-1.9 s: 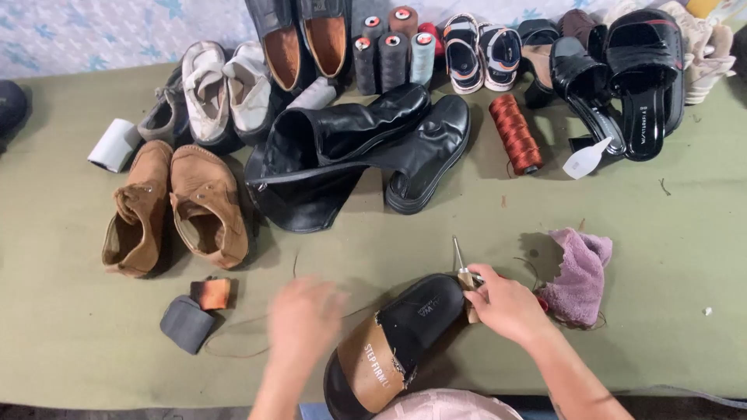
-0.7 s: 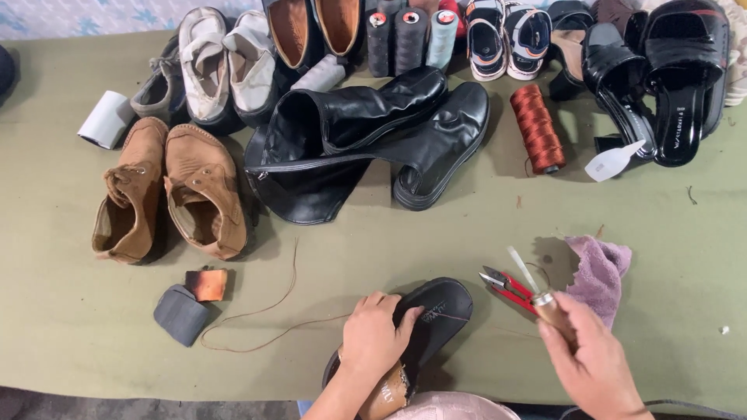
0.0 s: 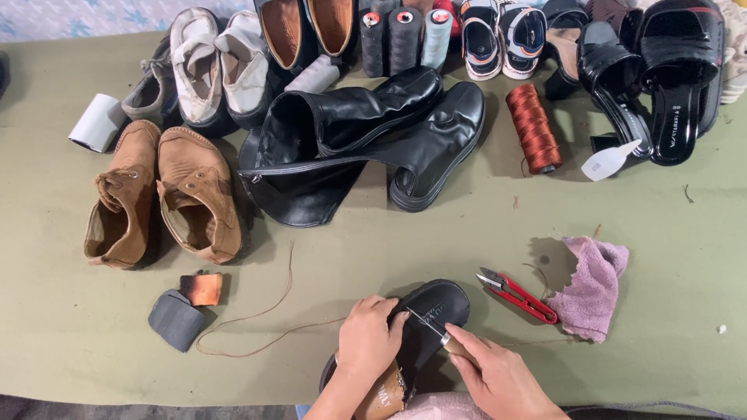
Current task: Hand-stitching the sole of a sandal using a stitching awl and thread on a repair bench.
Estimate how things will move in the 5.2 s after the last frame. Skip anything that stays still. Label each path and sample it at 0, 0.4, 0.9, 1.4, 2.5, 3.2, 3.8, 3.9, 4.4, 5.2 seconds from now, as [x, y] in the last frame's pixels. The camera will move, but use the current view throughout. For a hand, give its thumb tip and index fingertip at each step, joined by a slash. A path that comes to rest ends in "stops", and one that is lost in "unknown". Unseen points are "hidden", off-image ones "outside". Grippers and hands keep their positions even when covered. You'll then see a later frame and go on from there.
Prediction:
black slide sandal with tan strap: [406, 346] [405, 346] [406, 345] [406, 340] [395, 348] [388, 353] stops
wooden-handled stitching awl: [448, 341] [448, 342] [444, 343] [436, 336] [426, 328] stops
length of brown thread: [303, 327] [303, 327] [303, 327] [303, 327] [293, 331] [290, 331] [289, 330] [289, 331] [290, 328] [296, 322]
left hand: [403, 314]/[396, 305] [403, 314]/[397, 305] [402, 314]/[396, 305] [399, 312]/[394, 313] [372, 303]/[376, 302] [375, 283]/[387, 286] [374, 297]/[358, 316] [383, 290]/[358, 308] [390, 283]/[384, 289] [387, 278]/[388, 283]
right hand: [457, 358]/[447, 326] [455, 359]/[447, 326] [456, 359]/[446, 329] [446, 351]/[436, 324] [437, 343]/[420, 319] [435, 346]/[418, 321] stops

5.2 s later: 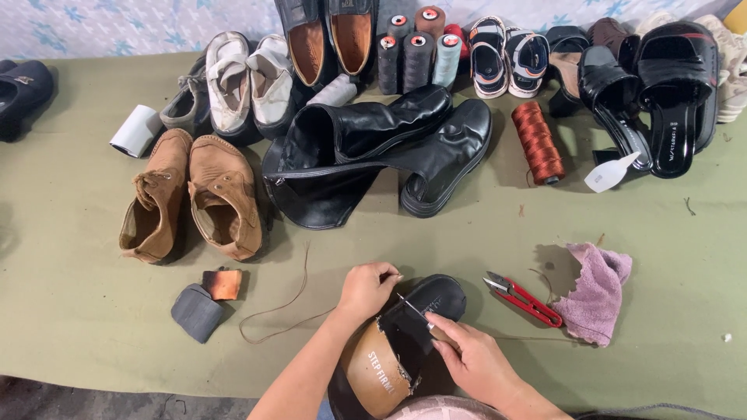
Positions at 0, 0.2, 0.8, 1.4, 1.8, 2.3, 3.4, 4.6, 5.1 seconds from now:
wooden-handled stitching awl: [432, 325] [434, 328] [435, 329] [435, 327] [435, 328] [435, 327] [435, 328] [441, 338] [443, 336]
length of brown thread: [308, 318] [307, 320] [323, 311] [321, 312] [312, 317] [322, 311] stops
left hand: [396, 276]/[397, 282] [380, 279]/[376, 270] [400, 305]/[406, 291] [393, 296]/[380, 315] [378, 294]/[373, 312] [408, 310]/[398, 295] [406, 305]/[406, 302] [401, 304]/[394, 305] [401, 304]/[406, 300]
right hand: [441, 344]/[427, 316] [442, 343]/[430, 318] [442, 342]/[429, 318] [440, 338]/[428, 318] [440, 337]/[428, 316] [441, 339]/[428, 318] [441, 339]/[429, 318] [448, 355]/[438, 326] [454, 355]/[439, 325]

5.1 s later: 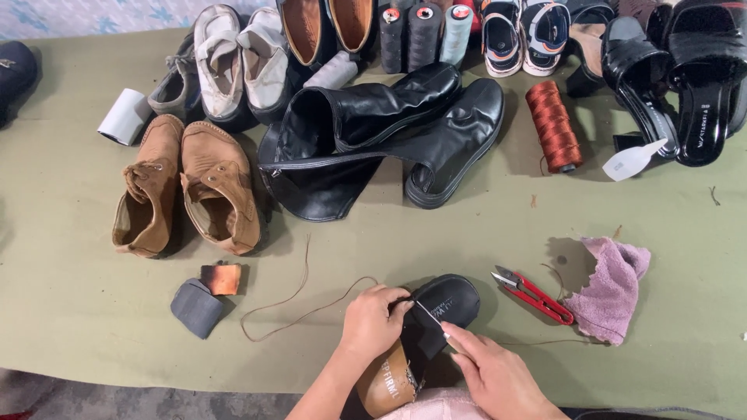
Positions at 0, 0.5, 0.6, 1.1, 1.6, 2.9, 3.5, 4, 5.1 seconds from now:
wooden-handled stitching awl: [448, 336] [449, 337] [448, 334] [466, 350] [465, 344] [454, 353] [458, 351] [459, 353] [467, 353]
left hand: [405, 303]/[410, 298] [406, 303]/[412, 299] [407, 303]/[411, 298] [404, 301]/[406, 298] [408, 304]/[410, 299] [419, 307]/[415, 300] [416, 304]/[417, 306] [416, 304]/[416, 304] [396, 310]/[400, 315]
right hand: [460, 356]/[444, 325] [459, 359]/[446, 326] [459, 360]/[448, 326] [477, 372]/[464, 339] [471, 358]/[458, 328] [462, 358]/[450, 327] [468, 359]/[456, 327] [467, 359]/[455, 328] [475, 358]/[461, 329]

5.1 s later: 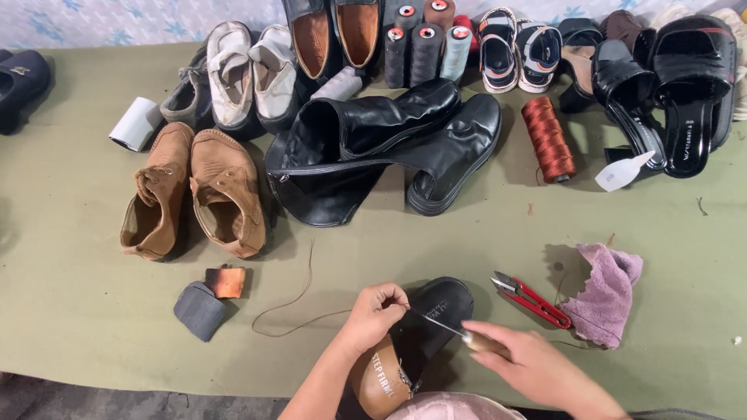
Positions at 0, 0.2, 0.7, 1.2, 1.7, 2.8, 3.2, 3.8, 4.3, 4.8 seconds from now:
black slide sandal with tan strap: [405, 346] [406, 348] [400, 343] [404, 348] [405, 352] [405, 364] [401, 347] stops
wooden-handled stitching awl: [470, 339] [519, 317] [515, 265] [464, 269] stops
length of brown thread: [328, 314] [331, 314] [319, 320] [322, 316] [327, 317] [354, 317] [309, 326] [319, 321] [384, 256] [365, 239]
left hand: [399, 309]/[403, 314] [401, 313]/[416, 316] [384, 299]/[402, 295] [402, 299]/[414, 294] [417, 314]/[425, 302] [331, 299]/[329, 232] [400, 286]/[370, 303] [407, 277]/[406, 289] [367, 218]/[370, 226] [398, 297]/[389, 298]
right hand: [476, 353]/[462, 327] [521, 328]/[508, 299] [510, 277]/[520, 250] [415, 304]/[425, 304] [438, 291]/[442, 299] [496, 326]/[485, 327] [546, 317]/[547, 304] [421, 318]/[424, 318] [422, 318]/[424, 320] [410, 317]/[426, 308]

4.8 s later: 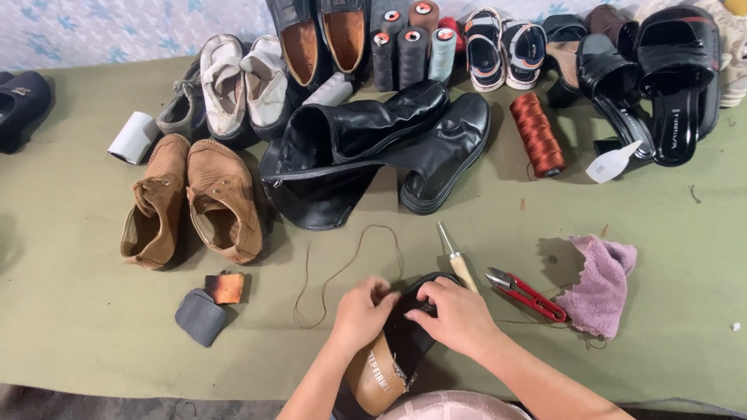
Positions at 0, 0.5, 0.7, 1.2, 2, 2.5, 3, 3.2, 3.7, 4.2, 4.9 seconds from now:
left hand: [396, 296]/[387, 297] [398, 290]/[374, 307] [416, 290]/[378, 302] [408, 272]/[405, 281] [405, 281]/[401, 289] [402, 290]/[374, 311] [415, 292]/[412, 298] [406, 279]/[403, 288] [401, 280]/[405, 285] [403, 264]/[412, 259] [402, 261]/[408, 266]
right hand: [409, 315]/[424, 305] [420, 320]/[432, 328] [436, 332]/[446, 333] [446, 330]/[443, 331] [415, 312]/[425, 314] [420, 328]/[427, 329] [417, 327]/[422, 329] [418, 328]/[421, 329] [419, 327]/[422, 329] [415, 341]/[420, 345] [423, 328]/[436, 338]

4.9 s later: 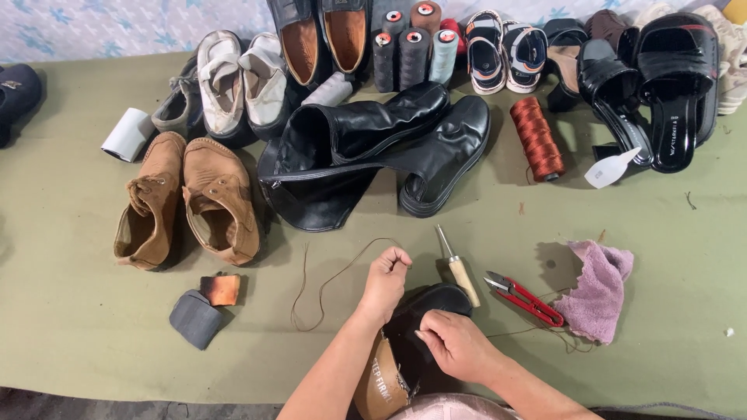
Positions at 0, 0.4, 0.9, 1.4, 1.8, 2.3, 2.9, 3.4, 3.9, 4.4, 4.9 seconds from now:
wooden-handled stitching awl: [456, 266] [456, 266] [456, 266] [456, 266] [456, 266] [469, 261] [461, 336] stops
length of brown thread: [364, 249] [364, 256] [366, 263] [355, 299] [343, 299] stops
left hand: [401, 263]/[407, 267] [395, 268]/[405, 271] [388, 268]/[398, 267] [248, 250]/[236, 238] [337, 284]/[333, 286] [410, 314]/[414, 310] [415, 311]/[410, 303] stops
right hand: [422, 330]/[435, 341] [419, 337]/[430, 345] [421, 337]/[432, 345] [555, 368]/[556, 371] [497, 296]/[496, 291] [473, 274]/[470, 249] [464, 353]/[462, 328] [464, 350]/[462, 329] [463, 352]/[450, 325] stops

